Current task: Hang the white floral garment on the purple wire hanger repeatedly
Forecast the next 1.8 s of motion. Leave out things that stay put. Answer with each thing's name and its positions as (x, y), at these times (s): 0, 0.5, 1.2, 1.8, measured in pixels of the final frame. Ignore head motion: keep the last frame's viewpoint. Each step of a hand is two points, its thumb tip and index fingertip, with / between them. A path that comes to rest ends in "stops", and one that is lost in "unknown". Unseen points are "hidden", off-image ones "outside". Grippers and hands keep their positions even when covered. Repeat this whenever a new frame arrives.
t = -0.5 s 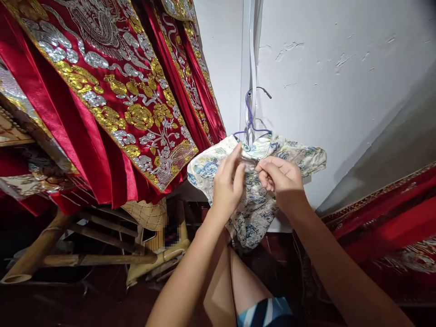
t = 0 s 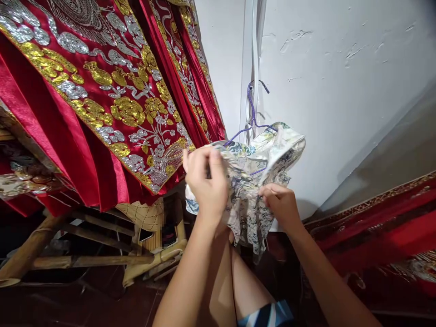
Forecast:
white floral garment: (249, 182) (264, 190) (271, 270) (261, 234)
left hand: (219, 151)/(224, 159) (195, 184)/(197, 188) (270, 255)/(277, 263) unknown
right hand: (260, 189)/(260, 197) (262, 220)/(262, 233) (270, 232)/(249, 241) (284, 193)/(270, 179)

